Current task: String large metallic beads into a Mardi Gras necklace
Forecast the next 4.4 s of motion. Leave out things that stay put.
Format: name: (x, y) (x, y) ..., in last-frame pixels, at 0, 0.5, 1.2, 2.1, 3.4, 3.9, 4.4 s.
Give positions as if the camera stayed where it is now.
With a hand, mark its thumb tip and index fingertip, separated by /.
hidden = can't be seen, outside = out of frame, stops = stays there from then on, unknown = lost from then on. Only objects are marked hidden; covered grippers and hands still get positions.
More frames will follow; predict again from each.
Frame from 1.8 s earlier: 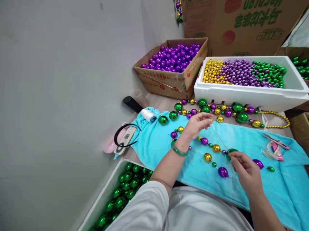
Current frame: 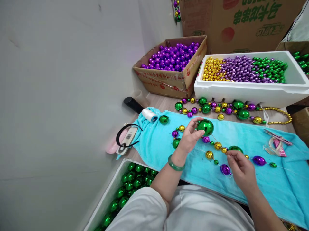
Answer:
long beading needle: (217, 142) (222, 143) (244, 132) (255, 132) (230, 138) (225, 140) (230, 138)
large green bead: (205, 128) (210, 129) (236, 153) (236, 163) stops
small gold bead: (225, 150) (228, 151) (231, 162) (232, 166) stops
small lilac bead: hidden hidden hidden hidden (216, 116) (212, 117) (223, 123)
left hand: (204, 131)/(202, 120) (209, 132)/(209, 120) (253, 137)/(256, 142) (237, 70)/(237, 72) (214, 115)/(217, 113) (210, 116)/(209, 114) (223, 121)/(220, 111)
right hand: (227, 157)/(226, 155) (233, 156)/(231, 155) (256, 154)/(254, 147) (253, 147)/(248, 148) (244, 159)/(241, 155) (240, 159)/(236, 156) (242, 157)/(238, 155)

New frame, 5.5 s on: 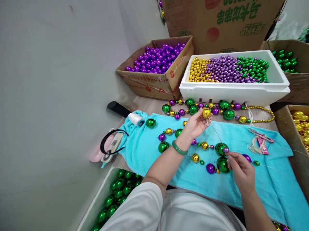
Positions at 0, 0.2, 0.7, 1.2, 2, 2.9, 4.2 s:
long beading needle: (218, 135) (217, 135) (217, 138) (230, 128) (246, 126) (210, 133) (224, 116)
small lilac bead: (226, 150) (226, 151) (225, 151) (237, 149) (248, 143) (225, 156) (235, 142)
medium gold bead: (206, 113) (207, 114) (209, 123) (234, 141) (247, 136) (220, 147) (232, 134)
small green bead: hidden hidden hidden hidden hidden (199, 121) (228, 125)
left hand: (203, 108)/(209, 112) (206, 111)/(208, 112) (208, 124)/(210, 117) (220, 119)/(224, 112) (244, 71)/(243, 70) (197, 121)/(201, 118) (166, 122)/(167, 118)
right hand: (229, 157)/(226, 155) (229, 158)/(226, 155) (228, 157)/(225, 155) (237, 154)/(236, 151) (248, 147)/(245, 144) (228, 165)/(225, 161) (237, 148)/(235, 147)

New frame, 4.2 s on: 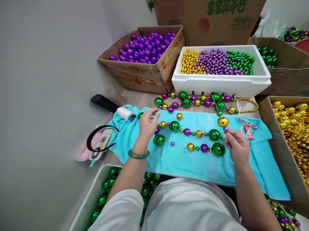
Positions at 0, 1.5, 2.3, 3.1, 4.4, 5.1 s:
long beading needle: (216, 106) (212, 112) (195, 125) (192, 126) (246, 139) (243, 134)
small lilac bead: (226, 130) (221, 135) (213, 143) (209, 144) hidden hidden
medium gold bead: (223, 122) (220, 128) (208, 136) (204, 138) (230, 155) (232, 162)
small green bead: (220, 114) (217, 121) (202, 130) (198, 131) hidden hidden
medium purple bead: (170, 110) (173, 110) (181, 111) (183, 114) (235, 149) (234, 155)
left hand: (160, 114)/(160, 110) (175, 112)/(173, 109) (180, 110)/(181, 108) (178, 109)/(185, 110) (264, 135)/(263, 137) (252, 124)/(254, 128)
right hand: (227, 135)/(226, 134) (222, 140)/(223, 139) (214, 148)/(212, 147) (211, 149)/(209, 148) (241, 144)/(239, 143) (236, 148)/(234, 148)

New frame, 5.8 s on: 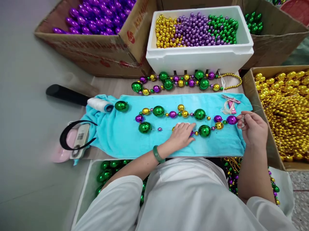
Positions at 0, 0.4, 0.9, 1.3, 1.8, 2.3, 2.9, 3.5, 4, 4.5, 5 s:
long beading needle: (249, 114) (246, 107) (213, 116) (218, 110) (258, 112) (217, 96) (209, 99) (187, 105) (184, 106) (195, 104) (183, 113)
large green bead: (204, 131) (184, 128) (163, 122) stops
large green bead: (121, 106) (121, 106) (121, 106) (121, 106) (121, 106) (121, 106) (121, 106) (121, 106) (121, 106) (127, 103) (133, 99)
small gold bead: (196, 133) (174, 128) (138, 128) stops
small lilac bead: (213, 128) (192, 130) (180, 127) (171, 125) stops
medium gold bead: (219, 126) (199, 130) hidden hidden hidden (177, 128) stops
small green bead: (225, 123) (207, 129) hidden hidden hidden (183, 131) stops
medium purple bead: (232, 120) (217, 128) (198, 129) (196, 129) (192, 129) (188, 134) stops
small gold bead: hidden hidden hidden hidden hidden hidden hidden (174, 82) (170, 85) (199, 116) (188, 124)
left hand: (195, 139)/(195, 125) (160, 128)/(164, 121) (201, 135)/(202, 124) (197, 134)/(198, 128) (192, 133)/(192, 130) (171, 44)/(172, 46) (181, 37)/(184, 34) (171, 81)/(175, 79) (169, 84)/(167, 81) (138, 98)/(132, 91) (130, 96)/(136, 97)
right hand: (245, 115)/(242, 113) (228, 118)/(227, 118) (206, 125)/(205, 123) (214, 119)/(212, 117) (263, 109)/(266, 108) (216, 112)/(214, 111) (211, 114)/(209, 113) (196, 121)/(193, 122) (193, 122)/(192, 123) (200, 121)/(200, 121) (191, 128)/(190, 128)

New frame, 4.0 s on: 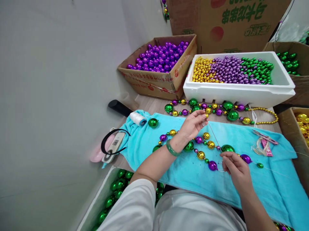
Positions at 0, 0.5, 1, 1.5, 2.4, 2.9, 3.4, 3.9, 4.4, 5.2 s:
long beading needle: (214, 136) (226, 136) (212, 143) (208, 145) (221, 152) (224, 151) (223, 151) (224, 150) (221, 143) (219, 145)
large green bead: (154, 123) (160, 122) (168, 120) (192, 126) (212, 139) (214, 139) (215, 139) (214, 136) (200, 124) (201, 125)
small gold bead: (206, 116) (229, 150) (217, 157) (219, 161) (226, 159) (228, 157) (228, 156) (230, 156) (236, 159) (233, 158)
left hand: (206, 116)/(204, 112) (172, 119)/(168, 113) (167, 118)/(170, 118) (186, 120)/(197, 126) (211, 141)/(212, 129) (213, 143)/(214, 129) (213, 144)/(217, 128) (212, 138)/(214, 126) (194, 120)/(204, 124) (195, 121)/(206, 124)
right hand: (223, 157)/(221, 157) (231, 157)/(230, 156) (220, 163)/(219, 162) (223, 168)/(220, 166) (229, 166)/(226, 162) (232, 163)/(229, 161) (232, 162)/(229, 160) (234, 163)/(231, 160) (240, 166)/(237, 163) (239, 166)/(235, 163)

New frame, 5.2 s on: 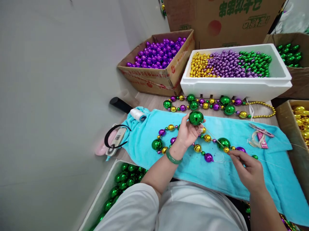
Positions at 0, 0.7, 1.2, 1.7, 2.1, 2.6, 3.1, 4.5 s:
long beading needle: (214, 137) (214, 137) (219, 142) (228, 150) (233, 145) (239, 139) (249, 154) (261, 133)
large green bead: (196, 118) (196, 119) (209, 128) (215, 133) (228, 145) (234, 152) (238, 158) (233, 157)
small gold bead: (226, 150) (226, 149) (226, 148) (224, 147) hidden hidden hidden (222, 160)
left hand: (190, 114)/(200, 117) (191, 115)/(199, 118) (206, 129)/(208, 119) (215, 140)/(216, 124) (231, 157)/(234, 137) (239, 161)/(237, 144) (245, 172)/(245, 151) (238, 144)/(232, 139)
right hand: (231, 156)/(228, 154) (231, 156)/(227, 154) (229, 153)/(226, 151) (227, 152)/(225, 150) (227, 150)/(227, 154) (236, 163)/(234, 151) (247, 161)/(246, 161) (262, 149)/(257, 145)

